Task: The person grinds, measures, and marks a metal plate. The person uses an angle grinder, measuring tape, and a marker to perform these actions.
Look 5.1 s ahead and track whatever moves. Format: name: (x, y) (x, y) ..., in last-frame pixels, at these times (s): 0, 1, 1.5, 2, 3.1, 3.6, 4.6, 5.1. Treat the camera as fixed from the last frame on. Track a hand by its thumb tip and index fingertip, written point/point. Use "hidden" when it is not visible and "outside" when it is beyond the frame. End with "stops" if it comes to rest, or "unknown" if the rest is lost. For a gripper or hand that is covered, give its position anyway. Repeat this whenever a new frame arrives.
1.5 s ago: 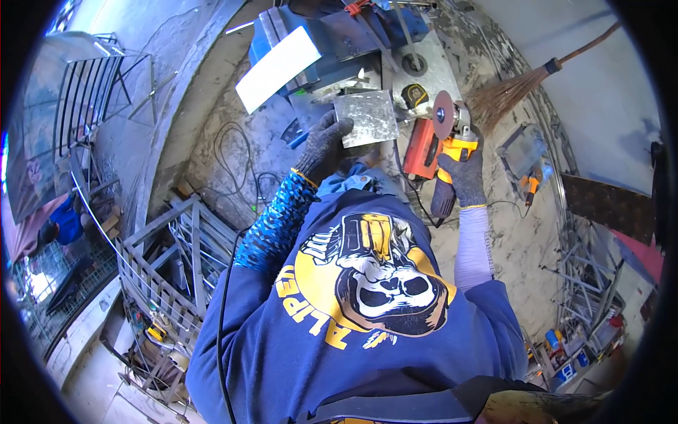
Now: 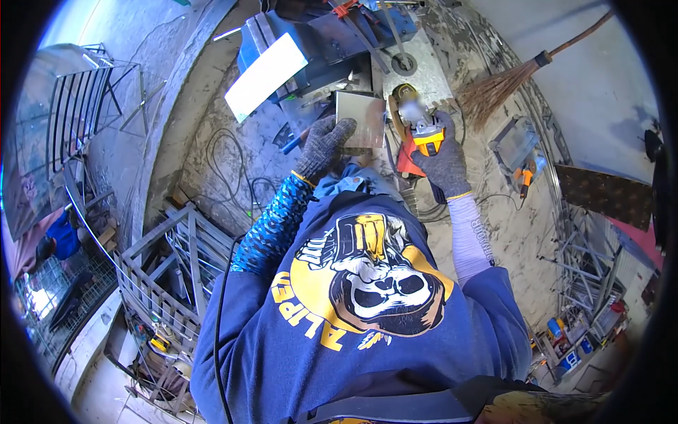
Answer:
orange angle grinder: (427, 138) (413, 154) (423, 148) (422, 145) (429, 131) (430, 130) (452, 129) (446, 115)
small square metal plate: (360, 120) (335, 84) (359, 103) (363, 110) (352, 118) (354, 125) (416, 161) (436, 174)
left hand: (350, 124)/(357, 125) (340, 105)/(333, 84) (345, 113)/(350, 107) (350, 120)/(352, 114) (342, 115)/(347, 113) (341, 125)/(348, 121) (391, 175)/(398, 166) (424, 172)/(431, 171)
right hand: (414, 154)/(436, 113) (403, 169)/(422, 125) (410, 154)/(417, 123) (409, 153)/(413, 127) (418, 142)/(441, 107) (420, 143)/(442, 107) (453, 129)/(440, 121) (466, 126)/(440, 112)

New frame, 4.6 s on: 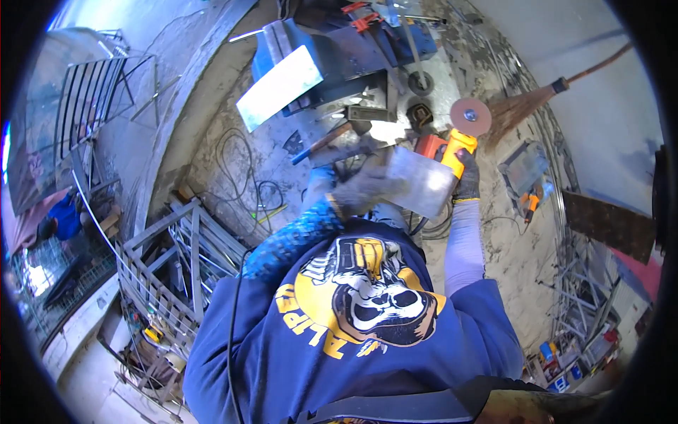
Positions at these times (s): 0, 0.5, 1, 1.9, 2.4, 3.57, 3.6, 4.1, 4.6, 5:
orange angle grinder: (458, 152) (453, 144) (464, 134) (467, 93) (462, 88) (455, 89) (454, 91) (451, 100) stops
small square metal plate: (420, 182) (438, 196) (408, 168) (367, 176) (375, 172) (365, 189) (365, 189) (379, 161) (386, 143) (410, 140)
long rectangular metal plate: (279, 87) (279, 87) (279, 87) (279, 87) (279, 87) (279, 87) (279, 87) (279, 87) (249, 67) (323, 166)
left hand: (393, 195)/(401, 185) (426, 194)/(434, 193) (392, 172)/(400, 167) (354, 184)/(360, 174) (366, 181)/(371, 179) (350, 194)/(348, 192) (349, 193)/(347, 192) (351, 179)/(357, 166) (245, 63)/(242, 63) (320, 171)/(318, 158)
right hand: (460, 151)/(447, 141) (472, 151)/(447, 133) (464, 134)/(457, 127) (469, 86)/(465, 84) (461, 83)/(462, 80) (456, 95)/(467, 87) (456, 96)/(469, 88) (394, 169)/(388, 147) (392, 161)/(390, 157) (419, 157)/(418, 143)

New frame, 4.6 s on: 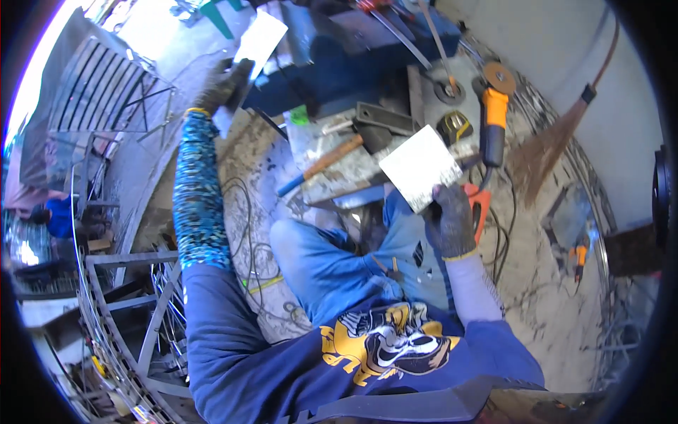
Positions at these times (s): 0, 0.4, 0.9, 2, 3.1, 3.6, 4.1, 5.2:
small square metal plate: (421, 167) (453, 160) (432, 213) (461, 225) (397, 227) stops
long rectangular metal plate: (250, 58) (326, 188) (380, 221) (419, 221) (420, 226) stops
left hand: (249, 61)/(248, 68) (323, 203)/(324, 188) (401, 247)/(409, 246) (412, 257)/(418, 210) (386, 275)/(367, 236) (389, 271)/(375, 237) (383, 272)/(374, 231) (380, 224)/(377, 202)
right hand: (429, 194)/(426, 188) (467, 182)/(464, 166) (446, 229)/(439, 218) (434, 240)/(427, 240) (425, 254)/(411, 210) (421, 254)/(412, 214) (418, 255)/(409, 216) (414, 253)/(407, 207)

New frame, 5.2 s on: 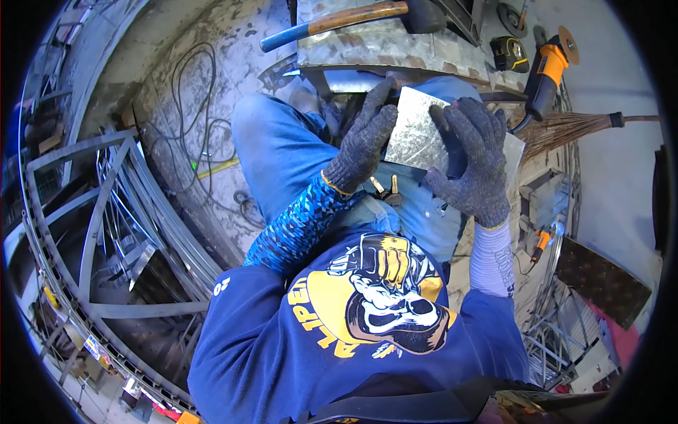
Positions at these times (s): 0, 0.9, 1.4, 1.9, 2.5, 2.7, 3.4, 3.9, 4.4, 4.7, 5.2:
small square metal plate: (422, 129) (421, 131) (424, 130) (425, 129) (421, 130) (431, 134) (429, 133) (407, 125) (341, 145) (349, 150) (347, 147)
long rectangular metal plate: (452, 139) (452, 140) (455, 139) (455, 138) (456, 141) (458, 144) (469, 148) (446, 131) (383, 142) stops
left hand: (395, 118)/(397, 89) (402, 128)/(408, 93) (399, 111)/(408, 93) (395, 115)/(393, 85) (411, 149)/(417, 108) (412, 163)/(437, 126) (402, 163)/(436, 131) (379, 161)/(410, 122) (309, 185)/(333, 142) (327, 188)/(345, 147) (319, 177)/(341, 144)
right hand: (431, 168)/(448, 109) (428, 171)/(444, 110) (436, 169)/(442, 109) (437, 166)/(447, 107) (428, 164)/(447, 102) (426, 167)/(444, 97) (499, 172)/(541, 130) (505, 146)/(519, 119) (447, 143)/(467, 101) (450, 63)/(448, 35) outside

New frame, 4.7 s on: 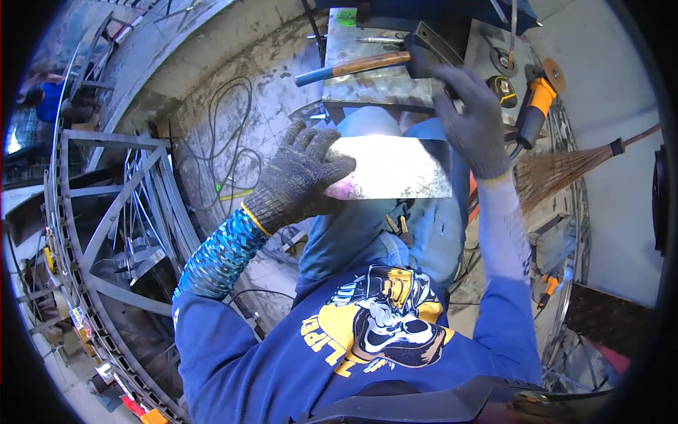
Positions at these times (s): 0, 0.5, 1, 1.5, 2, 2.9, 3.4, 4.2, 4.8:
long rectangular metal plate: (388, 166) (390, 164) (399, 167) (400, 170) (399, 164) stops
white marker pen: (380, 40) hidden hidden hidden (462, 53) (413, 171) (412, 169) (415, 200) (431, 189)
right hand: (439, 93)/(436, 70) (369, 34)/(364, 31) (392, 41)/(394, 29) (377, 36)/(377, 20) (456, 51)/(443, 29) (391, 170)/(400, 153) (389, 169)/(398, 153) (401, 198)/(402, 184) (410, 192)/(415, 175)

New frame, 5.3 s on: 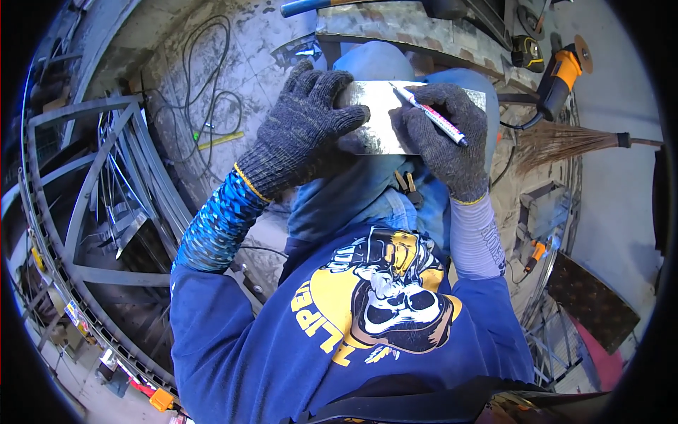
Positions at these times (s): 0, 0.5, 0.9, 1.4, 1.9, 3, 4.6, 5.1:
white marker pen: (429, 114) (433, 155) (433, 177) (436, 168) (435, 167) (435, 89) (421, 120) (453, 100)
left hand: (344, 152)/(363, 112) (340, 147)/(360, 110) (339, 146)/(360, 109) (340, 149)/(363, 108) (341, 148)/(363, 109) (340, 146)/(358, 110) (335, 146)/(357, 108) (337, 145)/(358, 89)
right hand: (401, 117)/(414, 96) (407, 157)/(420, 138) (409, 182)/(420, 166) (409, 170)/(421, 160) (411, 169)/(421, 160) (402, 98)/(412, 90) (401, 118)/(406, 100) (414, 134)/(438, 84)

